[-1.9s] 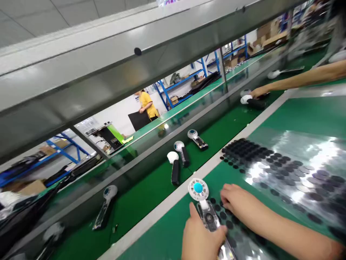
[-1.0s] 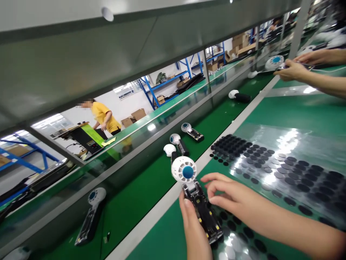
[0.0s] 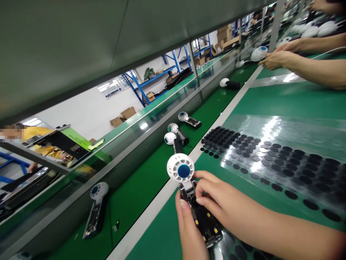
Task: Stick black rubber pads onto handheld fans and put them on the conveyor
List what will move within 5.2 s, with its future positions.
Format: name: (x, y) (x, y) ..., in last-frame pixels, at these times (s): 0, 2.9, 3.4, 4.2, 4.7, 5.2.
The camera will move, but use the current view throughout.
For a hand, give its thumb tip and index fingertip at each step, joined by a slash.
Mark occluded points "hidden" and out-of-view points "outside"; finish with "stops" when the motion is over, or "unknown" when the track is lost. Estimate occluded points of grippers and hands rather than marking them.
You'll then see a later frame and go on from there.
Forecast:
handheld fan with white head and black handle: (192, 196) (164, 137) stops
handheld fan with white head and black handle: (96, 209) (187, 184) (190, 191) (183, 189) stops
handheld fan with white head and black handle: (174, 144) (203, 111) (255, 161) (248, 165) stops
left hand: (182, 198)/(185, 185) (180, 185)/(184, 180) (193, 183)/(186, 179) (187, 184)/(183, 178) (185, 184)/(182, 176) (184, 185)/(182, 174)
right hand: (201, 196)/(202, 205) (204, 116)/(206, 110) (277, 181)/(275, 167) (234, 208)/(219, 207) (223, 198)/(222, 202) (198, 183)/(197, 189)

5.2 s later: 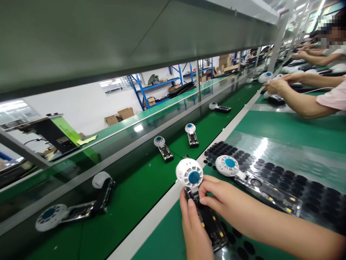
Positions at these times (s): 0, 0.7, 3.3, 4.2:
handheld fan with white head and black handle: (199, 204) (199, 202) (201, 124) (199, 126)
handheld fan with white head and black handle: (163, 148) (163, 148) (163, 148) (181, 205)
left hand: (188, 197)/(185, 185) (188, 198)/(186, 186) (196, 132)/(197, 134) (175, 215)/(183, 210)
right hand: (205, 197)/(206, 204) (207, 203)/(206, 207) (206, 218)/(199, 215) (214, 214)/(207, 215)

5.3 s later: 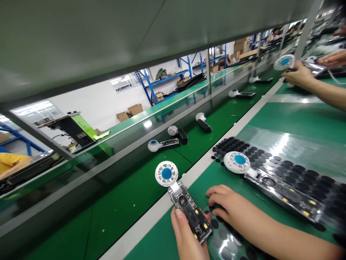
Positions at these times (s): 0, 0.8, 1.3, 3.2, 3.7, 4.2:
handheld fan with white head and black handle: (182, 200) (183, 201) (183, 200) (193, 199) (162, 159) (212, 125)
handheld fan with white head and black handle: (178, 134) (178, 134) (178, 134) (178, 134) (178, 134) (212, 100)
left hand: (176, 208)/(178, 203) (178, 207)/(180, 202) (179, 206)/(181, 201) (195, 200)/(178, 190) (157, 159)/(155, 158) (158, 159)/(158, 156)
right hand: (217, 208)/(209, 211) (218, 209)/(214, 211) (218, 210)/(223, 217) (224, 174)/(215, 169) (208, 120)/(208, 114) (214, 120)/(216, 120)

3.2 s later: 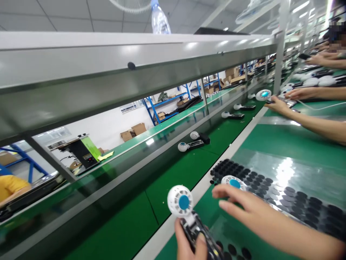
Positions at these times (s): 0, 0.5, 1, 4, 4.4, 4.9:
handheld fan with white head and black handle: (194, 225) (164, 181) (207, 148) stops
handheld fan with white head and black handle: (200, 137) (200, 137) (207, 136) hidden hidden outside
left hand: (196, 227)/(180, 216) (159, 182)/(158, 180) (160, 181)/(160, 179) outside outside/(248, 222) (207, 252)/(191, 228)
right hand: (219, 198)/(212, 193) (207, 142)/(206, 135) (212, 142)/(214, 141) unknown

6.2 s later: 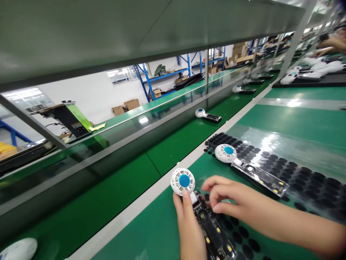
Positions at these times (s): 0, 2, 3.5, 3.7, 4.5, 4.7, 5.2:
handheld fan with white head and black handle: (250, 170) (250, 170) (196, 205) (196, 205) (196, 204) (196, 204) (195, 201)
handheld fan with white head and black handle: (201, 213) hidden (169, 141) stops

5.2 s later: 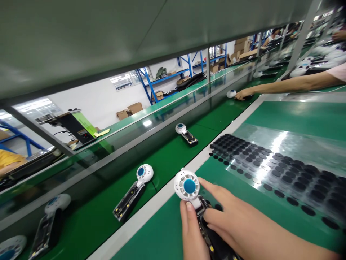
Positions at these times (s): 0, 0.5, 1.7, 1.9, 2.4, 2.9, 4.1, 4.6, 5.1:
handheld fan with white head and black handle: (202, 215) hidden (210, 112) stops
handheld fan with white head and black handle: (134, 191) (134, 191) (165, 165) (187, 174) (209, 193) (213, 194) (214, 200) (172, 184) (166, 149)
right hand: (214, 222)/(205, 229) (232, 199)/(219, 198) (227, 207)/(222, 207) (229, 208)/(225, 210) (226, 187)/(231, 194) (220, 194)/(223, 202) (222, 200)/(214, 194) (208, 194)/(202, 195) (206, 196)/(198, 202)

